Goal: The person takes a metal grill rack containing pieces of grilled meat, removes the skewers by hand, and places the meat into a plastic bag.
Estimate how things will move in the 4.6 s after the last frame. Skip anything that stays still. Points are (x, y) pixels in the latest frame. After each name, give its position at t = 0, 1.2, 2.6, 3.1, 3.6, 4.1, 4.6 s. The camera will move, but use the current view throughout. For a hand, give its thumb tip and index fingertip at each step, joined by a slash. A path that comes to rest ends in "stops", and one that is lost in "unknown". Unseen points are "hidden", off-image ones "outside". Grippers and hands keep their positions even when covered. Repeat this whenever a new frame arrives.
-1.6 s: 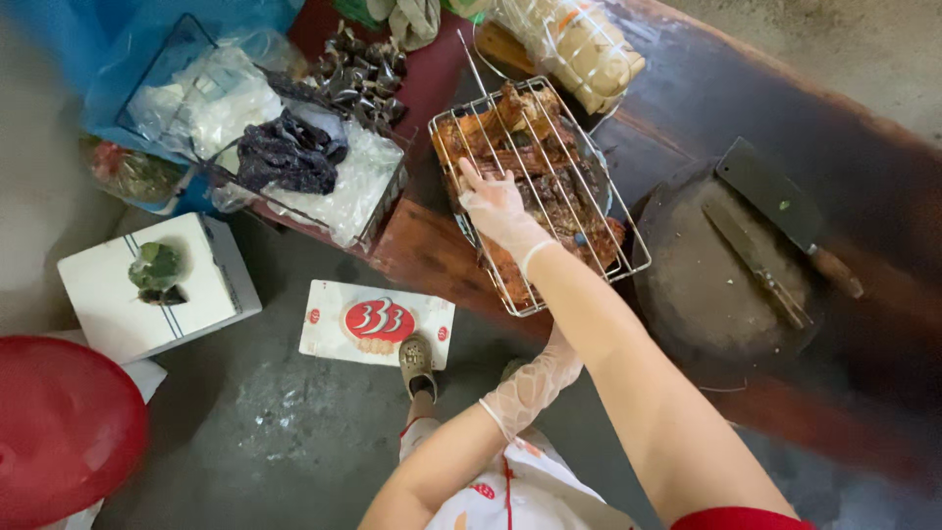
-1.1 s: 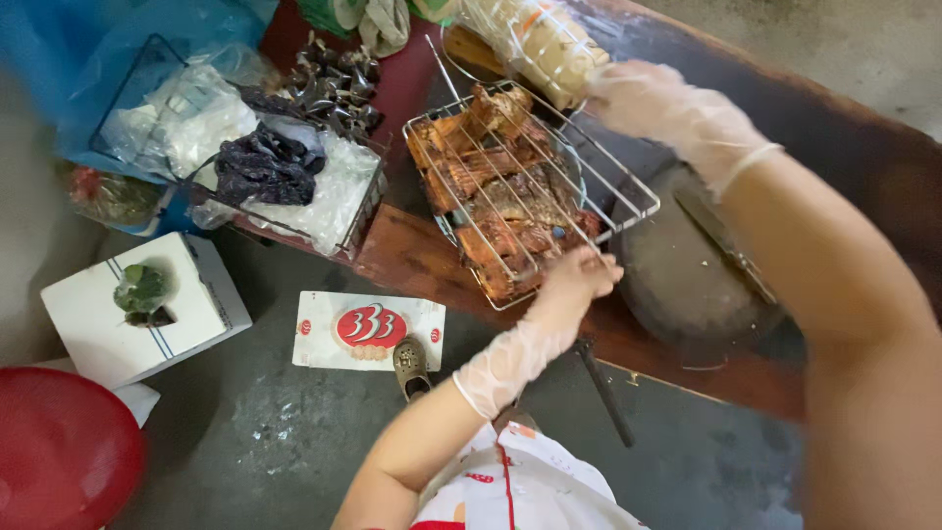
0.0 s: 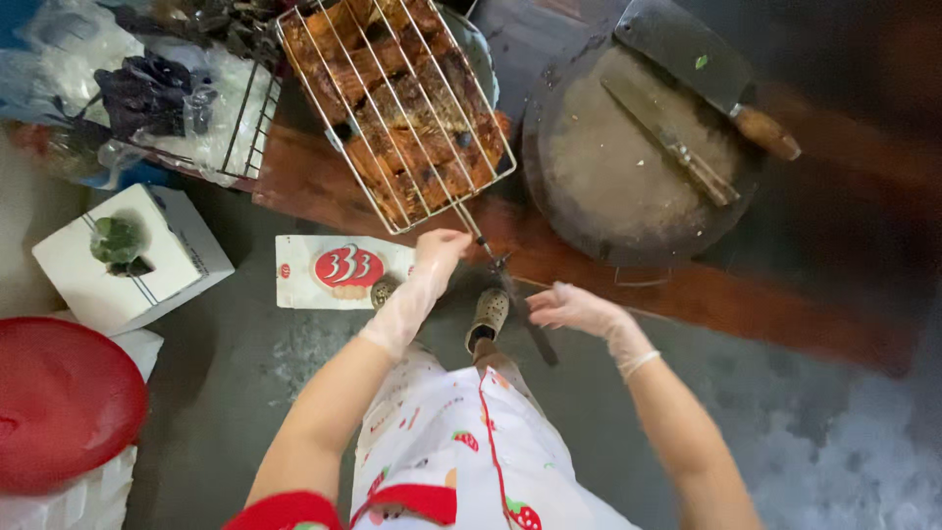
wire grill rack with grilled meat: (397, 110) (392, 81) (408, 128) (394, 121) (396, 120) (398, 117) (407, 124)
left hand: (469, 235)/(467, 235) (442, 195)/(473, 188) (540, 328)/(544, 327) (533, 309)/(529, 312) (505, 302)/(507, 305) (474, 305)/(479, 310) (463, 302)/(469, 312)
right hand: (535, 318)/(528, 305) (518, 326)/(542, 333) (519, 240)/(501, 215) (470, 197)/(457, 167) (464, 185)/(447, 166) (481, 178)/(449, 168) (478, 173)/(446, 169)

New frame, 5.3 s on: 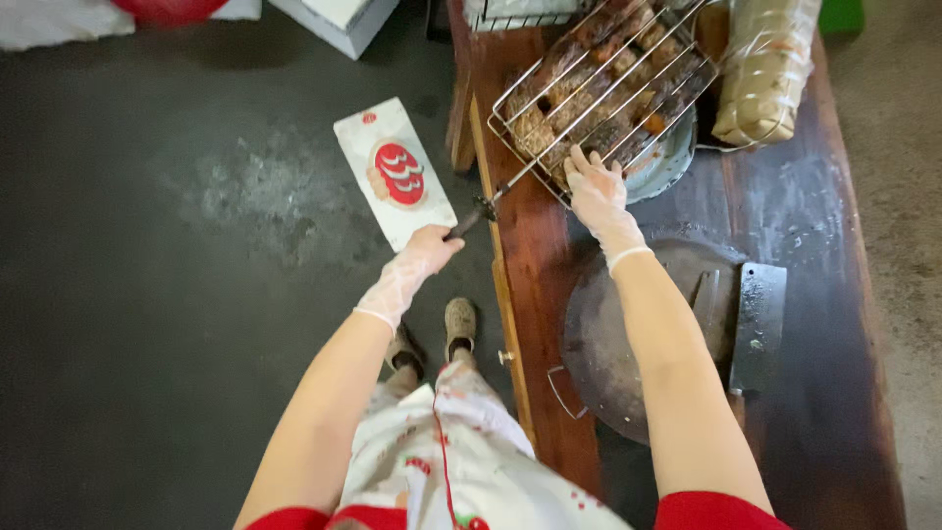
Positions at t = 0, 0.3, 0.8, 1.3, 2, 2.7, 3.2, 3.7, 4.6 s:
wire grill rack with grilled meat: (606, 100) (611, 83) (615, 80) (614, 83) (616, 78) (617, 78) (611, 82) stops
left hand: (463, 238)/(453, 237) (462, 232)/(452, 232) (463, 235)/(453, 237) (464, 229)/(453, 227) (465, 230)/(453, 218) (464, 231)/(451, 218) (466, 227)/(461, 230) stops
right hand: (581, 190)/(569, 161) (580, 175)/(573, 153) (585, 155)/(584, 146) (588, 158)/(581, 149) (555, 139)/(558, 131) (571, 148)/(571, 151) (559, 143)/(562, 141) (556, 142)/(558, 133) (532, 107)/(531, 107)

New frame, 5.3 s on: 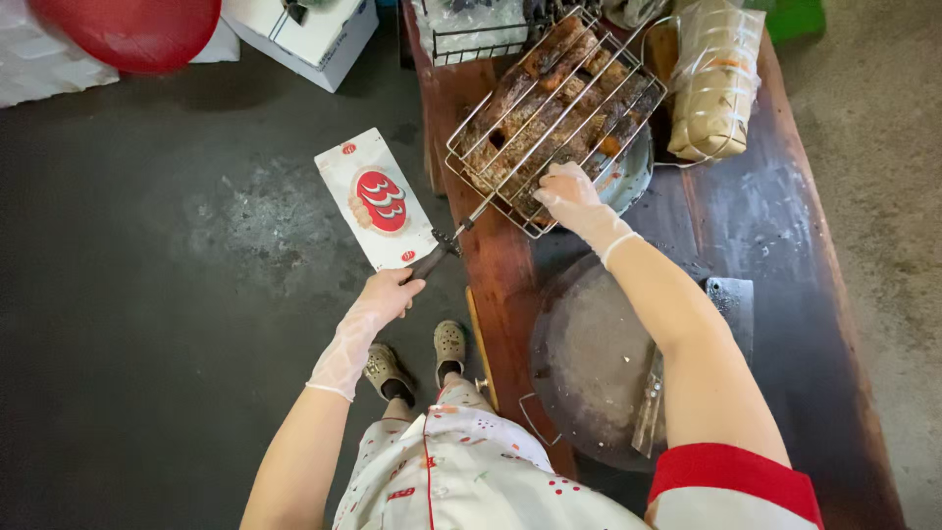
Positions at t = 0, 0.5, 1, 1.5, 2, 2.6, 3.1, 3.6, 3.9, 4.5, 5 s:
left hand: (421, 283)/(416, 281) (416, 281)/(415, 277) (415, 279)/(413, 273) (415, 280)/(414, 273) (416, 277)/(412, 267) (419, 281)/(408, 265) (417, 274)/(401, 270) (416, 263)/(399, 256) (412, 249)/(394, 244) (406, 249)/(387, 240) (402, 247)/(383, 240)
right hand: (540, 200)/(543, 199) (529, 182)/(537, 178) (556, 182)/(552, 157) (535, 174)/(560, 146) (552, 182)/(552, 175) (522, 144)/(507, 115) (498, 118)/(511, 109) (498, 105)/(505, 103) (511, 88)/(520, 94) (516, 92)/(527, 97) (546, 102)/(544, 103)

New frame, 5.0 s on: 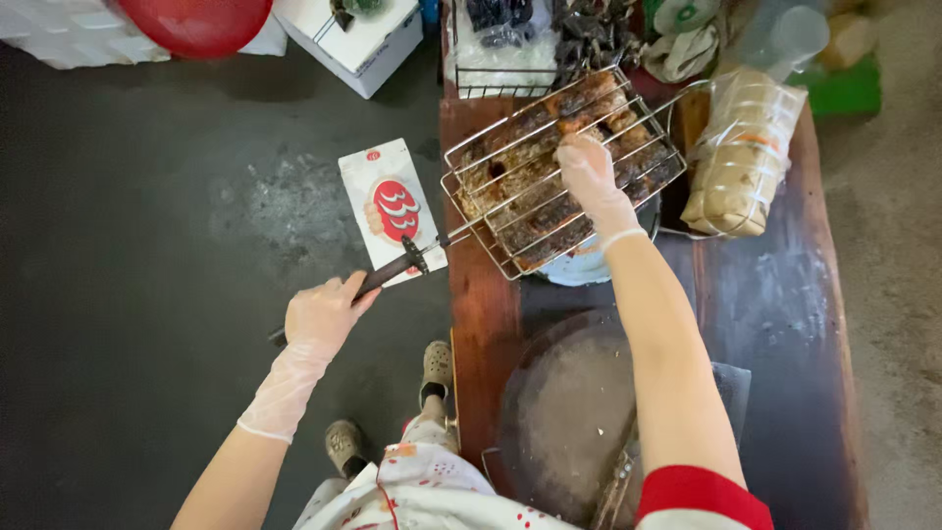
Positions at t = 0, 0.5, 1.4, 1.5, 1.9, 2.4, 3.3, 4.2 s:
right hand: (562, 155)/(560, 156) (538, 162)/(547, 164) (598, 197)/(599, 185) (595, 200)/(595, 200) (634, 194)/(634, 180) (617, 171)/(620, 172) (618, 182)/(615, 175) (622, 180)/(622, 179)

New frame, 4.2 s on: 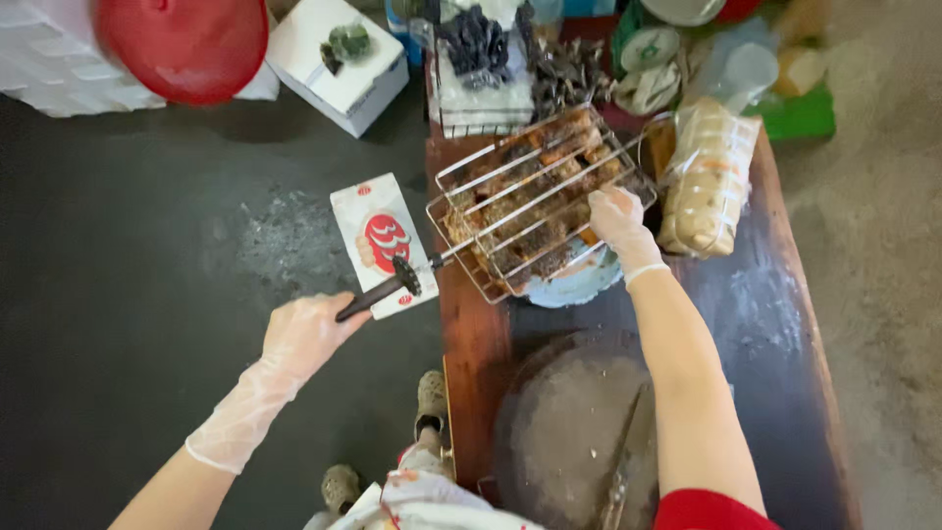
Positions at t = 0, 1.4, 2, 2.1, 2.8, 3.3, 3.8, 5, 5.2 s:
left hand: (365, 317)/(345, 313) (365, 307)/(339, 303) (368, 304)/(343, 298) (366, 308)/(342, 299) (363, 309)/(332, 303) (361, 313)/(333, 302) stops
right hand: (597, 205)/(597, 204) (541, 140)/(545, 136) (549, 139)/(550, 146) (564, 145)/(555, 139) (607, 175)/(613, 156) (607, 200)/(613, 199) (631, 192)/(638, 195) (615, 210)/(640, 195) (604, 213)/(624, 199)

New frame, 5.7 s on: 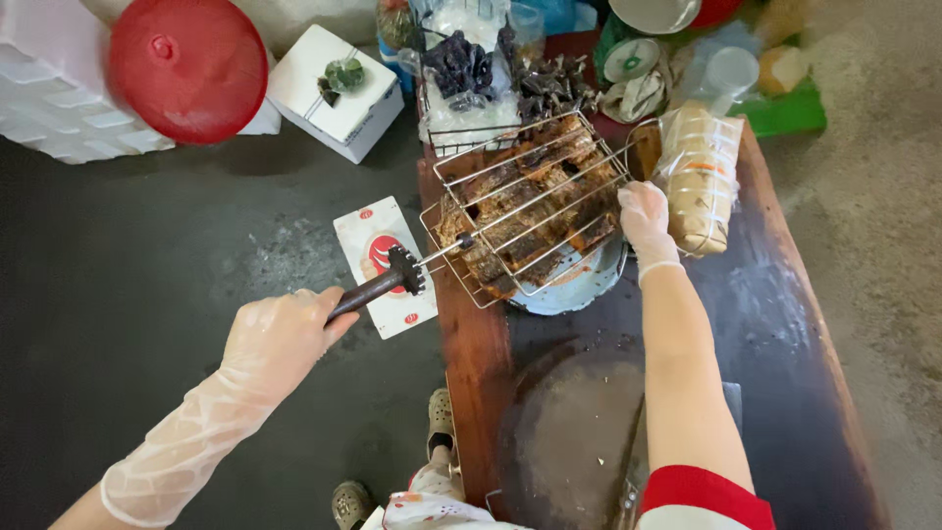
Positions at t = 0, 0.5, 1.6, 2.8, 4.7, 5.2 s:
wire grill rack with grilled meat: (530, 206) (526, 211) (543, 235) (505, 217) (530, 187) (584, 157)
plastic-wrapped woven bamboo bundle: (699, 178) (699, 178) (699, 178) (699, 178) (699, 178) (744, 141)
left hand: (351, 318)/(328, 306) (351, 342)/(334, 325) (414, 272)/(425, 276) (425, 292)/(440, 278) outside outside
right hand: (625, 189)/(627, 198) (621, 214)/(615, 203) (383, 434)/(388, 432) (326, 395)/(313, 424) (627, 214)/(683, 209) (686, 192)/(747, 186)

